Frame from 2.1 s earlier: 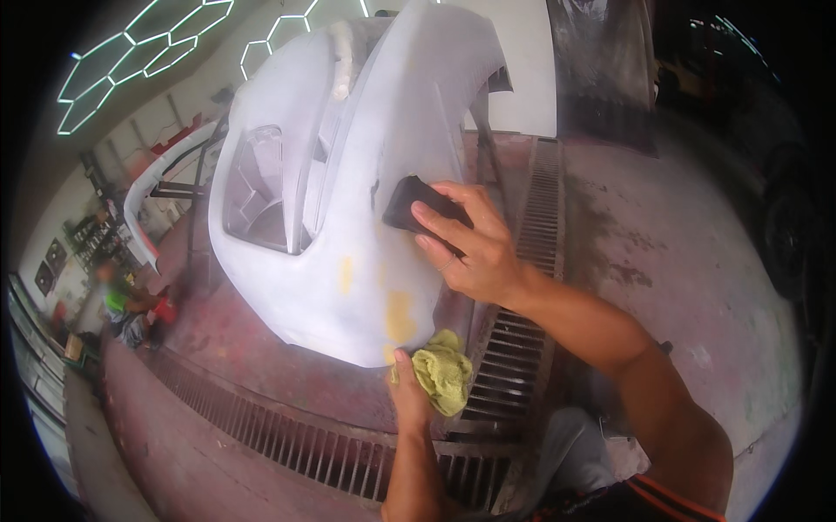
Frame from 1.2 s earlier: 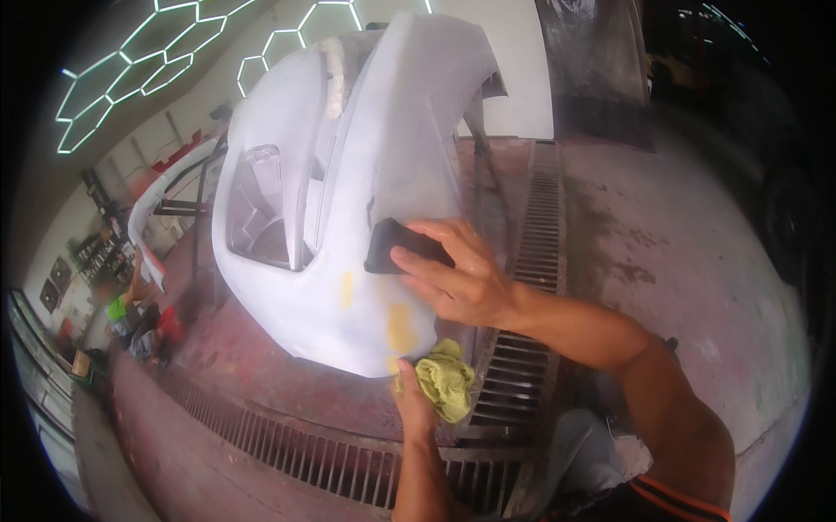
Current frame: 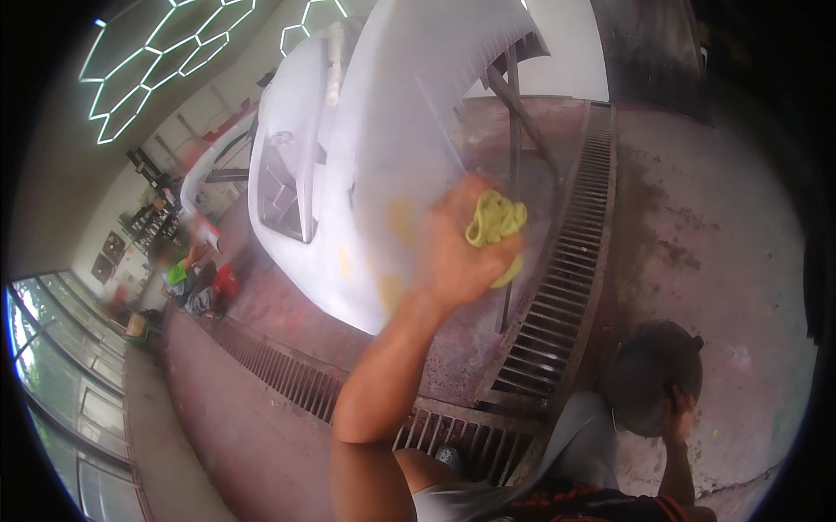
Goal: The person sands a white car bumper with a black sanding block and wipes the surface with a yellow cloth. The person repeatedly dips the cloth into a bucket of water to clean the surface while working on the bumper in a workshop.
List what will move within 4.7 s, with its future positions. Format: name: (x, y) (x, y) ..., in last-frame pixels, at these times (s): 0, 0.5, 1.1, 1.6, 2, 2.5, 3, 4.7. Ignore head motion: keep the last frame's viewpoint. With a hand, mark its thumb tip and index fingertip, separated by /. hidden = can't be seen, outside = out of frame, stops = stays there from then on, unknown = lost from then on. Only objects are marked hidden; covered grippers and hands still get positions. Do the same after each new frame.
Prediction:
black sanding block: (673, 395) (669, 391) (661, 392) (661, 383) (661, 375) (452, 255) (369, 216) (373, 221)
yellow cloth: (496, 228) (372, 180) (391, 333) (434, 377) (419, 361) (421, 354) (425, 356) (424, 360)
left hand: (501, 227)/(492, 192) (377, 179)/(363, 153) (402, 332)/(384, 319) (436, 368)/(417, 341) (364, 342)/(396, 318) (370, 328)/(399, 309) (374, 329)/(404, 312) (372, 330)/(399, 317)
right hand: (670, 402)/(678, 385) (666, 400)/(674, 386) (660, 401)/(665, 384) (625, 404)/(626, 393) (659, 370)/(657, 359) (464, 281)/(450, 243) (391, 243)/(362, 214) (380, 245)/(352, 233)

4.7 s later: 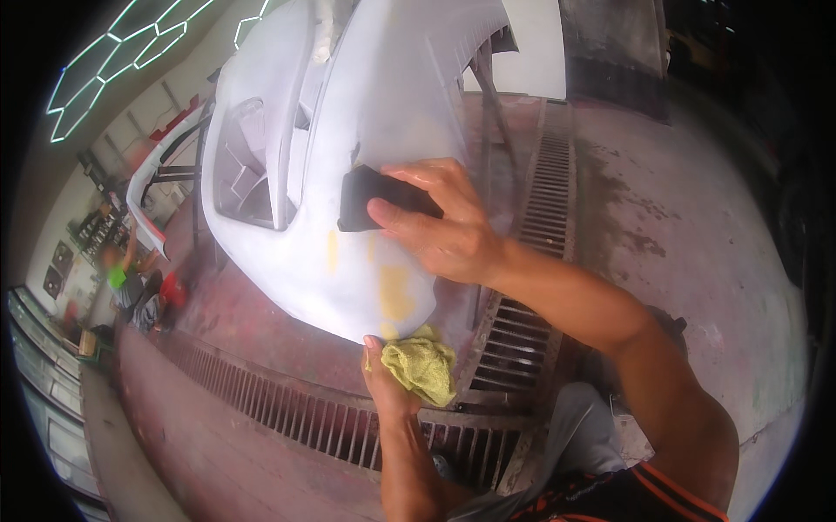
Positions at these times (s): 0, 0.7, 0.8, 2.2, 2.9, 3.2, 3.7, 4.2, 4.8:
black sanding block: (379, 198) (439, 187) (430, 189) (361, 154) (373, 214) (383, 238) (397, 214) (384, 171) (389, 223)
right hand: (381, 231)/(357, 211) (430, 224)/(428, 189) (426, 225)/(423, 191) (367, 204)/(354, 161) (377, 236)/(354, 210) (397, 261)/(368, 248) (398, 245)/(378, 224) (391, 215)/(372, 185) (399, 247)/(375, 232)

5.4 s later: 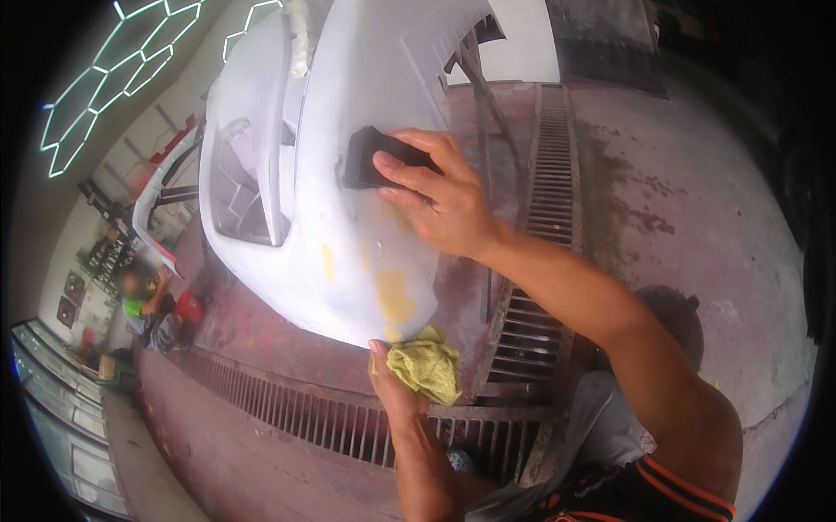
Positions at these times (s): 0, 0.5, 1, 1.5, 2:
black sanding block: (381, 159) (373, 173) (645, 256) (673, 360) (669, 362)
yellow cloth: (426, 367) (424, 363) (436, 409) (340, 285) (358, 324)
left hand: (367, 340)/(395, 321) (366, 339)/(394, 318) (436, 387)/(420, 368) (343, 287)/(328, 176) (370, 322)/(332, 234)
right hand: (384, 201)/(369, 165) (386, 222)/(358, 203) (647, 269)/(649, 249) (672, 367)/(677, 348) (670, 368)/(674, 350)

